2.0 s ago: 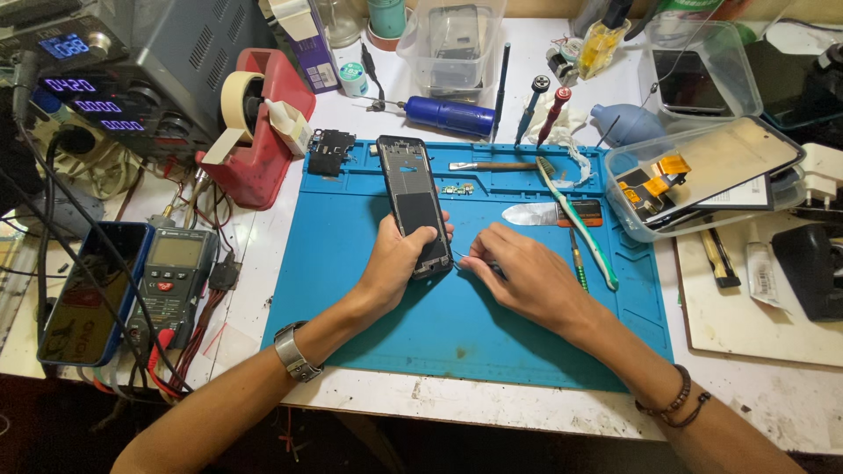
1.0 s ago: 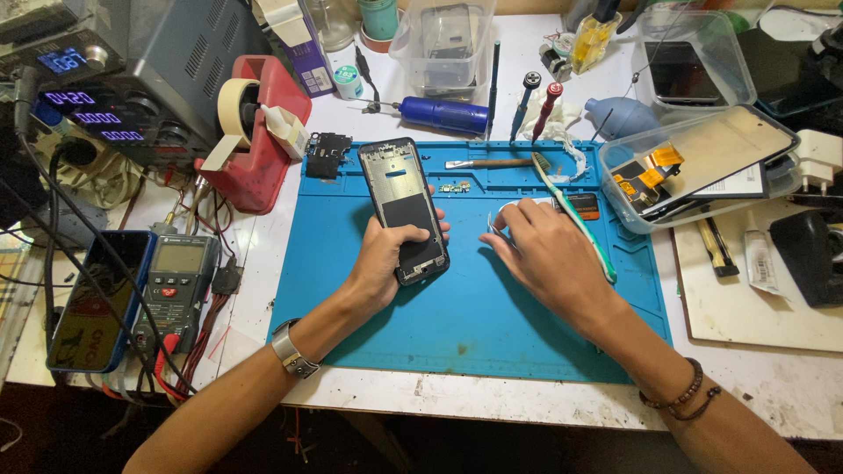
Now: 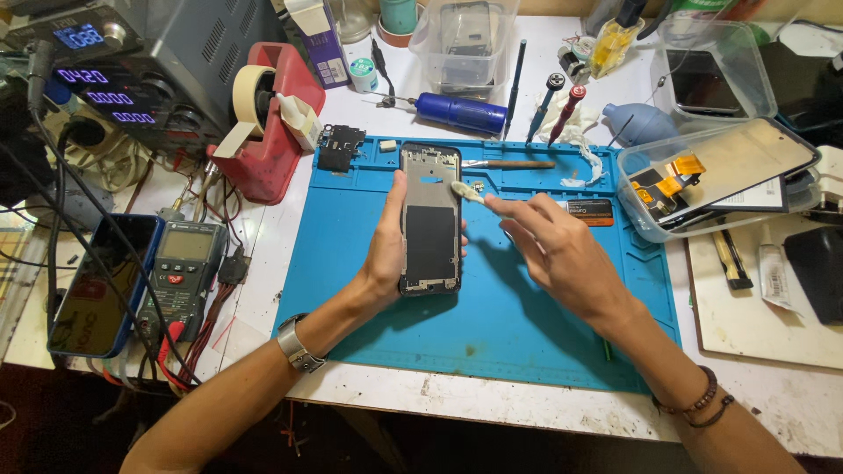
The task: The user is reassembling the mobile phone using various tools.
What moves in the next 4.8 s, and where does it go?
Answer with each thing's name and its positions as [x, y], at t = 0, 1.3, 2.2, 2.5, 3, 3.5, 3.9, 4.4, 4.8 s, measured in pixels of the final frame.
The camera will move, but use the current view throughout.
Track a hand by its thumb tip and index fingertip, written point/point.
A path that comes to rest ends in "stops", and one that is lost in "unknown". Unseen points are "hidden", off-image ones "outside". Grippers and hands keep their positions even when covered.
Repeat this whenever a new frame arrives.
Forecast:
black and silver phone frame: [431, 219] [366, 176] [442, 236] [457, 263] [442, 242] [453, 258] [452, 260] [451, 260] [428, 221]
green and white toothbrush: [516, 215] [481, 254] [545, 197] [524, 207] [552, 198] [528, 209] [524, 208] [512, 218] [511, 227]
left hand: [400, 184]/[463, 215] [311, 148]/[390, 149] [422, 185]/[481, 233] [451, 209]/[497, 271] [420, 182]/[476, 241] [437, 194]/[493, 267] [425, 188]/[495, 258] [422, 191]/[490, 254] [394, 170]/[456, 217]
right hand: [507, 235]/[487, 213] [480, 270]/[452, 255] [535, 217]/[513, 199] [524, 228]/[496, 207] [544, 217]/[521, 194] [523, 231]/[500, 209] [520, 226]/[496, 211] [511, 234]/[488, 221] [515, 251]/[488, 242]

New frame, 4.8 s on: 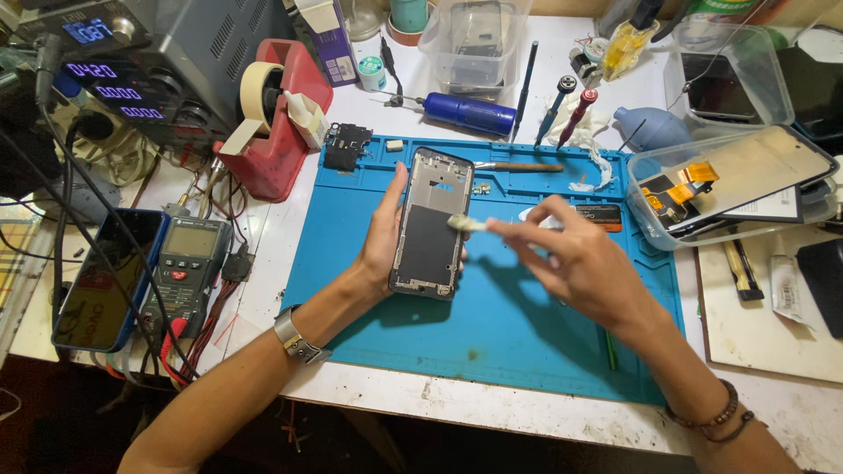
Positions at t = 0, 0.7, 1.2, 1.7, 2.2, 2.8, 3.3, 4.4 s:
black and silver phone frame: [432, 224] [438, 225] [444, 235] [462, 261] [465, 279] [468, 276] [462, 273] [460, 264]
green and white toothbrush: [516, 233] [570, 214] stops
left hand: [398, 172]/[460, 221] [412, 178]/[473, 216] [423, 184]/[481, 219] [451, 204]/[501, 268] [468, 220]/[510, 309] [467, 219]/[512, 306] [464, 215]/[509, 306] [458, 207]/[503, 289]
right hand: [520, 257]/[493, 247] [566, 226]/[550, 193] [553, 221]/[549, 194] [541, 204]/[542, 216] [516, 227]/[514, 237] [523, 231]/[522, 240] [526, 237]/[519, 233] [554, 213]/[548, 214]

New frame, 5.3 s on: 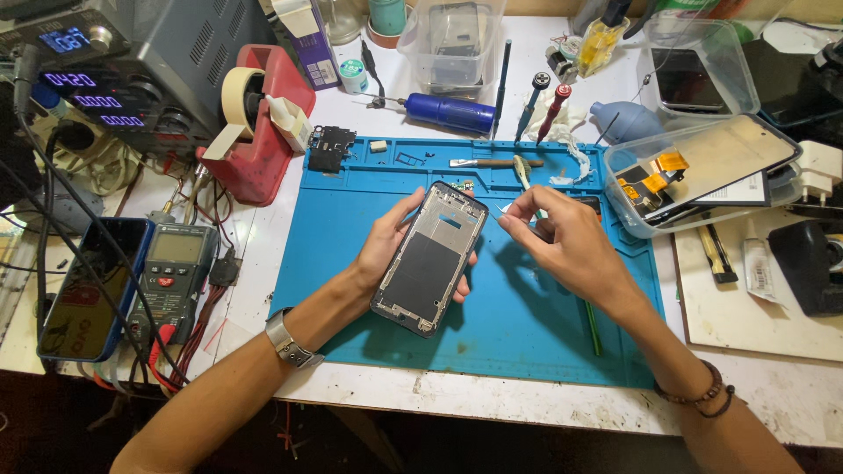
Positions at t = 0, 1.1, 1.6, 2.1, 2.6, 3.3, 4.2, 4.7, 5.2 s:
black and silver phone frame: [429, 258] [429, 263] [427, 268] [435, 278] [431, 275] [434, 283] stops
curved metal tweezers: [524, 232] [508, 233] [506, 230] [503, 234] [504, 233] [508, 233] [498, 229] [508, 236] [522, 227]
left hand: [423, 200]/[481, 231] [427, 208]/[476, 215] [431, 205]/[483, 239] [443, 211]/[492, 267] [442, 204]/[490, 273] [451, 212]/[489, 288] [451, 223]/[492, 280] [452, 219]/[491, 291] [455, 217]/[495, 285]
right hand: [510, 228]/[507, 229] [495, 234]/[500, 235] [496, 233]/[500, 237] [500, 236]/[503, 241] [502, 239]/[508, 243] [492, 232]/[494, 237] [483, 233]/[492, 236] [496, 240]/[502, 246] [506, 233]/[509, 237]

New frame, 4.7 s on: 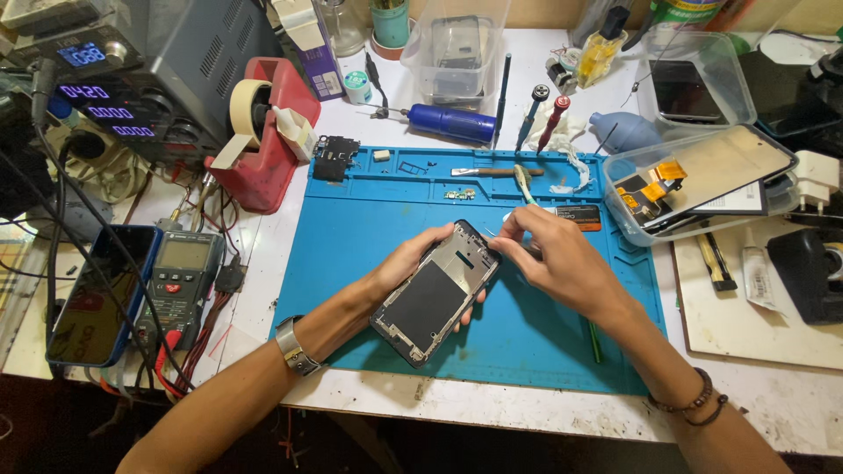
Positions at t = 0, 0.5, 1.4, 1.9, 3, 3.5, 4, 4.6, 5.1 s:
black and silver phone frame: [436, 292] [433, 292] [433, 294] [437, 296] [432, 275] stops
curved metal tweezers: [510, 242] [523, 234] [518, 235] [509, 230] [532, 237] [527, 240] [509, 238] stops
left hand: [455, 226]/[493, 296] [457, 225]/[497, 291] [459, 231]/[493, 292] [459, 235]/[498, 284] [433, 219]/[481, 228] [436, 220]/[484, 228] [437, 223]/[480, 232] stops
right hand: [498, 246]/[504, 252] [508, 240]/[511, 244] [500, 241]/[504, 245] [491, 235]/[494, 236] [509, 242]/[509, 253] [504, 248]/[507, 257] [495, 240]/[501, 248] [500, 236]/[501, 244] [506, 240]/[512, 246]

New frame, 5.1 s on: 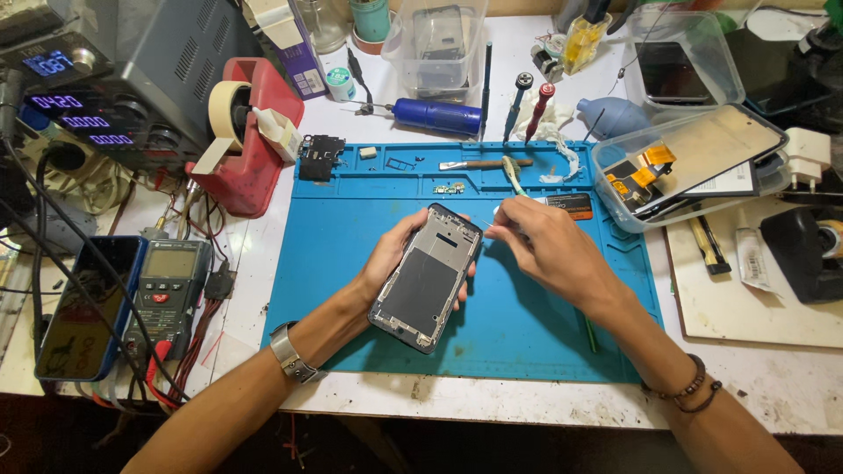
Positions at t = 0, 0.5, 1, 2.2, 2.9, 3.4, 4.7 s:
curved metal tweezers: [504, 233] [505, 228] [528, 225] [515, 234] [504, 232] [509, 234] [496, 227]
left hand: [426, 222]/[475, 230] [427, 214]/[483, 247] [428, 211]/[481, 262] [425, 211]/[480, 266] [428, 211]/[478, 269] [427, 209]/[476, 265] [444, 225]/[487, 274]
right hand: [495, 235]/[502, 240] [488, 231]/[493, 241] [506, 228]/[503, 230] [503, 243]/[499, 242] [487, 236]/[487, 236] [496, 240]/[499, 243] [477, 230]/[479, 234]

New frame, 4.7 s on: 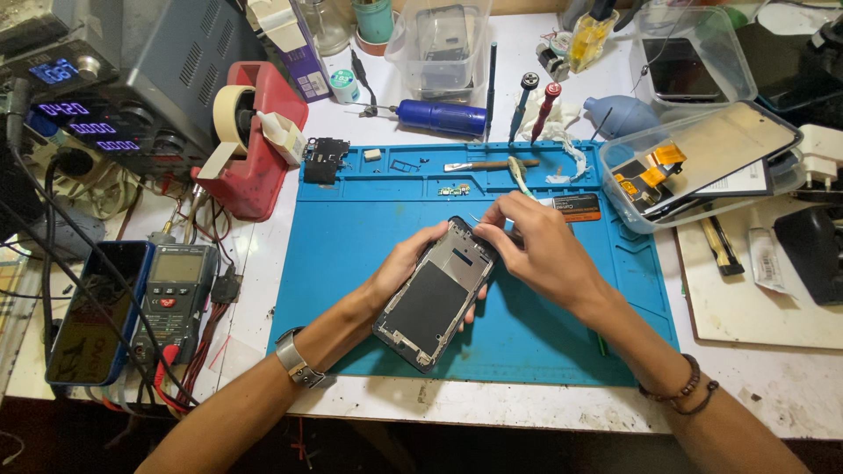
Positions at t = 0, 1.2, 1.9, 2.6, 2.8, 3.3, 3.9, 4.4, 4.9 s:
curved metal tweezers: [501, 230] [490, 234] [546, 208] [513, 232] [521, 224] [537, 221] [518, 243] [516, 237] [516, 233]
left hand: [448, 228]/[492, 278] [447, 226]/[490, 291] [429, 212]/[482, 270] [439, 219]/[489, 280] [440, 223]/[485, 277] [437, 222]/[484, 271] [440, 225]/[484, 284] [448, 229]/[485, 293] [449, 226]/[485, 302]
right hand: [481, 233]/[484, 237] [476, 237]/[481, 241] [522, 202]/[520, 215] [495, 243]/[497, 242] [504, 229]/[504, 237] [520, 228]/[516, 222] [503, 252]/[505, 251] [495, 248]/[502, 252] [494, 241]/[499, 246]

